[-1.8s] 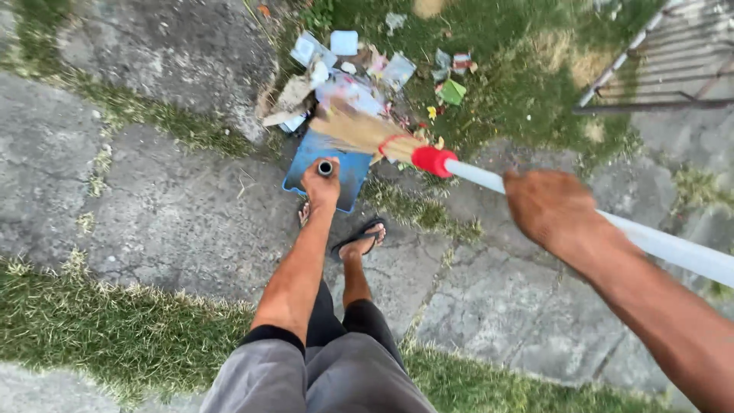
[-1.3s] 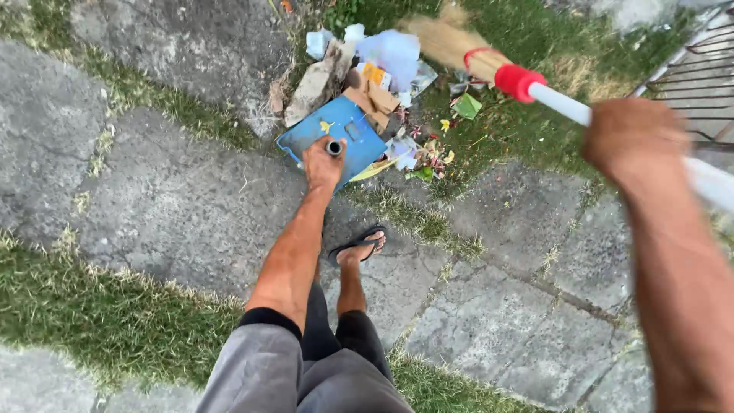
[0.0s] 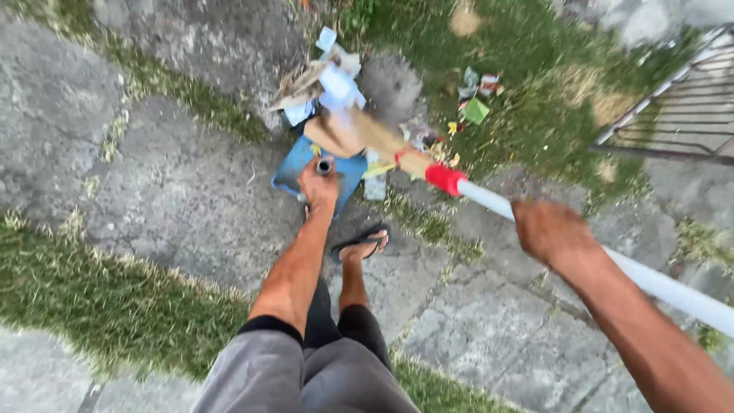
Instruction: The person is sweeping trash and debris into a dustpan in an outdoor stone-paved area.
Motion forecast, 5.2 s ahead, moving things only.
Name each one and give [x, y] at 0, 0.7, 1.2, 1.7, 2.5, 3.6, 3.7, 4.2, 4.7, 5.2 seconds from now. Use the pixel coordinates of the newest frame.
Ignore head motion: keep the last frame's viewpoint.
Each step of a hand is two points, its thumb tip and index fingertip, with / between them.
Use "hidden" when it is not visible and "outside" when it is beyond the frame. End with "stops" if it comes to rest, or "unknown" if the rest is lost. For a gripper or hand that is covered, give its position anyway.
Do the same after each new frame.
straw broom with red collar and white handle: [464, 187] [453, 173] [497, 280] [488, 231] [439, 152] [582, 152] [624, 125] outside hidden hidden
blue long-handled dustpan: [319, 172] [330, 171] [335, 151] [344, 130] [306, 123] [328, 103] [352, 74] outside outside outside
brown cardboard piece: [333, 135] [350, 122] [358, 118] [339, 111] [311, 108] [295, 38] [304, 9] outside outside outside
pale lilac plastic bag: [339, 89] [358, 73] [344, 163] [347, 130] [320, 126] [324, 81] [332, 54] outside outside outside
orange and white carton: [396, 82] [396, 82] [396, 82] [396, 82] [353, 69] [352, 95] stops
pale blue paper sheet: hidden hidden [297, 145] [275, 111] [241, 88] stops
left hand: [333, 156]/[328, 162] [331, 162]/[325, 167] [332, 176]/[327, 177] [360, 168]/[357, 164] [324, 140]/[316, 142] [335, 120]/[328, 127] [355, 79]/[343, 84] outside outside outside
right hand: [522, 215]/[523, 213] [493, 197]/[496, 196] [566, 349]/[569, 326] [518, 269]/[522, 266] [481, 180]/[483, 183] [676, 218]/[673, 190] [727, 184]/[725, 167] outside unknown

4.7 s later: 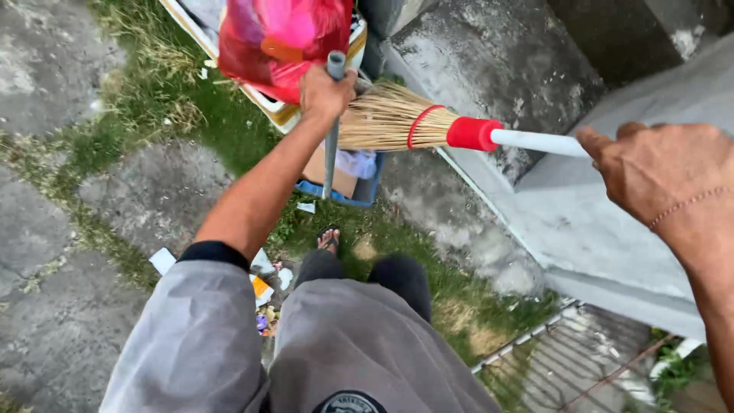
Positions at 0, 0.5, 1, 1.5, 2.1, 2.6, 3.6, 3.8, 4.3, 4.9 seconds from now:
straw broom with red collar and white handle: [500, 137] [574, 0] outside outside outside [530, 10] outside outside [524, 26] [527, 55]
blue long-handled dustpan: [341, 174] [400, 134] [398, 118] [389, 126] [389, 144] [391, 138] [399, 151] [397, 163] [403, 172] [406, 182]
brown cardboard piece: [329, 170] [349, 159] [318, 152] [319, 158] [320, 164] [328, 154] [372, 123] [370, 126] hidden hidden
pale lilac plastic bag: [358, 163] [374, 145] hidden hidden hidden hidden hidden hidden hidden hidden
left hand: [352, 71]/[342, 86] outside outside outside/[378, 5] [379, 30]/[375, 36] [388, 19]/[380, 29] [390, 54]/[383, 61] [390, 65]/[384, 71] [389, 95]/[383, 101] [415, 119]/[396, 117]
right hand: [606, 152]/[592, 136] outside outside outside outside outside outside outside outside [583, 36]/[583, 36]

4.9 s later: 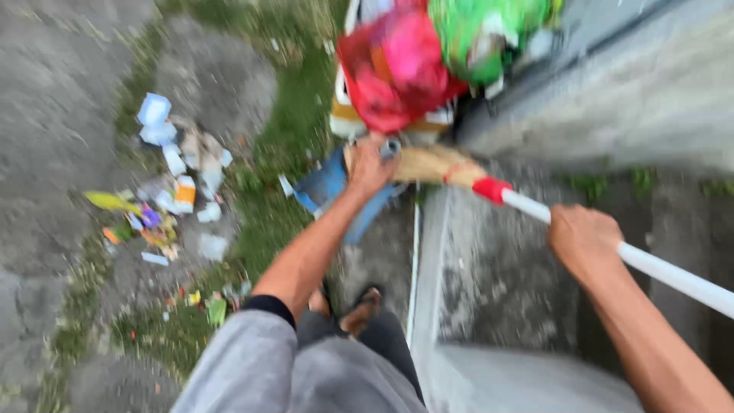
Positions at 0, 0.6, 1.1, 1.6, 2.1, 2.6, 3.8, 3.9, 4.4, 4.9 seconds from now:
straw broom with red collar and white handle: [510, 197] [535, 198] [519, 188] [479, 207] [573, 241] [416, 243] [306, 227] [282, 226] [229, 225] [226, 206]
blue long-handled dustpan: [344, 189] [348, 178] [354, 195] [364, 207] [343, 241] [281, 247] [128, 259] [111, 270] [46, 333] [78, 362]
brown cardboard piece: hidden [364, 137] [367, 143] [371, 148] stops
left hand: [396, 153]/[386, 138] [372, 168]/[364, 177] [388, 171]/[378, 176] [370, 185]/[358, 197] [351, 235]/[342, 252] [295, 253]/[288, 265] [162, 288]/[151, 299] [143, 300]/[135, 309] [73, 357]/[75, 369] [108, 369]/[110, 381]
right hand: [557, 220]/[557, 224] [601, 243]/[604, 220] [601, 232]/[600, 208] [520, 233]/[523, 221] [641, 279]/[641, 259] [459, 264]/[457, 250] [334, 212]/[340, 212] [308, 206]/[318, 208] [258, 200]/[259, 187] [253, 189]/[257, 177]

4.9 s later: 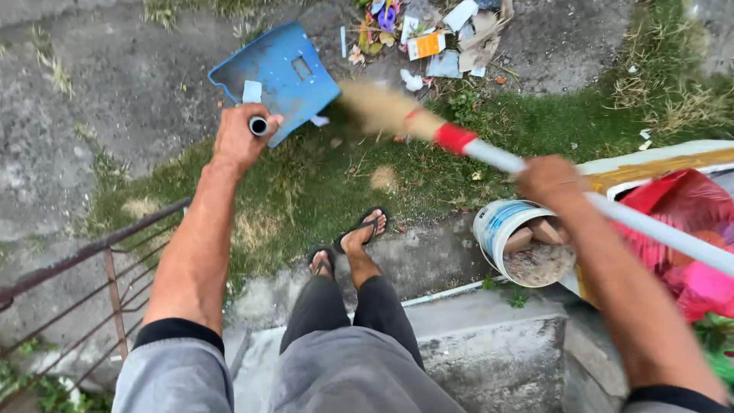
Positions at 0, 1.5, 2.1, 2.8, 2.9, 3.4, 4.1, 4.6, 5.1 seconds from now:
straw broom with red collar and white handle: [475, 148] [439, 57] [634, 75] [477, 31] [489, 26] outside outside [437, 9] outside
blue long-handled dustpan: [275, 83] outside outside outside outside outside outside outside outside
orange and white carton: [427, 45] [427, 45] [427, 45] [391, 39] [387, 38] [362, 34] [348, 44] hidden hidden
crumpled beige paper: [484, 40] [484, 40] [484, 40] outside outside outside outside outside outside
left hand: [280, 119]/[266, 124] [200, 39]/[187, 43] [361, 31]/[353, 26] outside/[367, 1] outside outside outside outside outside
right hand: [512, 179]/[524, 174] [474, 89]/[493, 91] [675, 105]/[686, 114] [527, 70]/[539, 86] [548, 69]/[567, 91] [491, 14]/[498, 25] outside [502, 22]/[512, 40] [508, 23]/[508, 35]

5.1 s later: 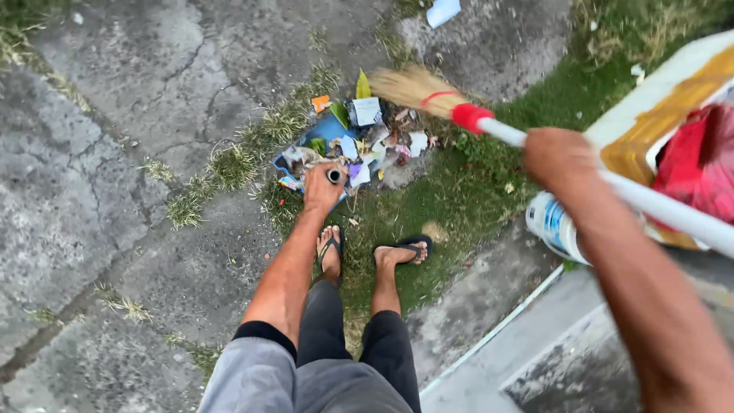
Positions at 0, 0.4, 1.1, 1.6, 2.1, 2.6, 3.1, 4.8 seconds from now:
straw broom with red collar and white handle: [487, 124] [487, 230] [469, 236] [514, 191] [443, 243] [557, 314] outside outside
blue long-handled dustpan: [321, 155] [319, 161] [329, 155] [326, 156] [323, 159] [386, 190] [579, 297] [710, 311]
long yellow-green leaf: [362, 86] [322, 145] [320, 131] [313, 139] [305, 144] [341, 125] [449, 152] hidden
dark packet with white label: [366, 111] hidden hidden hidden hidden [392, 234] [559, 304] hidden
left hand: [346, 170]/[339, 170] [352, 179]/[345, 173] [357, 199]/[358, 188] [349, 194]/[347, 189] [356, 183]/[351, 180] [421, 200]/[398, 202] [701, 260]/[660, 255] outside
right hand: [535, 150]/[536, 154] [560, 258]/[565, 263] [521, 262]/[527, 273] [543, 225]/[542, 230] [481, 266]/[490, 278] [622, 362]/[628, 394] outside outside

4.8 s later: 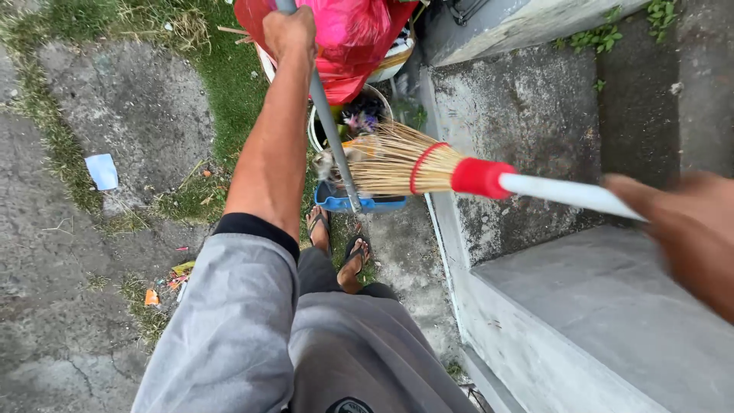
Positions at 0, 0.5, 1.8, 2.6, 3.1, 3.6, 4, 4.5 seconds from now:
straw broom with red collar and white handle: [509, 182] [549, 182] [588, 150] [489, 216] [478, 148] [506, 203] [453, 237] [477, 270]
blue long-handled dustpan: [359, 187] [346, 190] [359, 241] [358, 232] [358, 232] [362, 232] [337, 243] [292, 249]
left hand: [302, 7]/[304, 23] [309, 14]/[308, 27] [319, 164]/[319, 184] [371, 237]/[364, 245] [378, 238]/[372, 246] [384, 243]/[373, 253] [374, 261]/[364, 261] [330, 285]/[332, 277]
right hand: [677, 193]/[651, 163] [640, 216]/[624, 194] [701, 188]/[683, 159] [541, 208]/[528, 201] [511, 167]/[514, 159] [544, 213]/[555, 217] [496, 254]/[492, 245] [518, 296]/[516, 291]

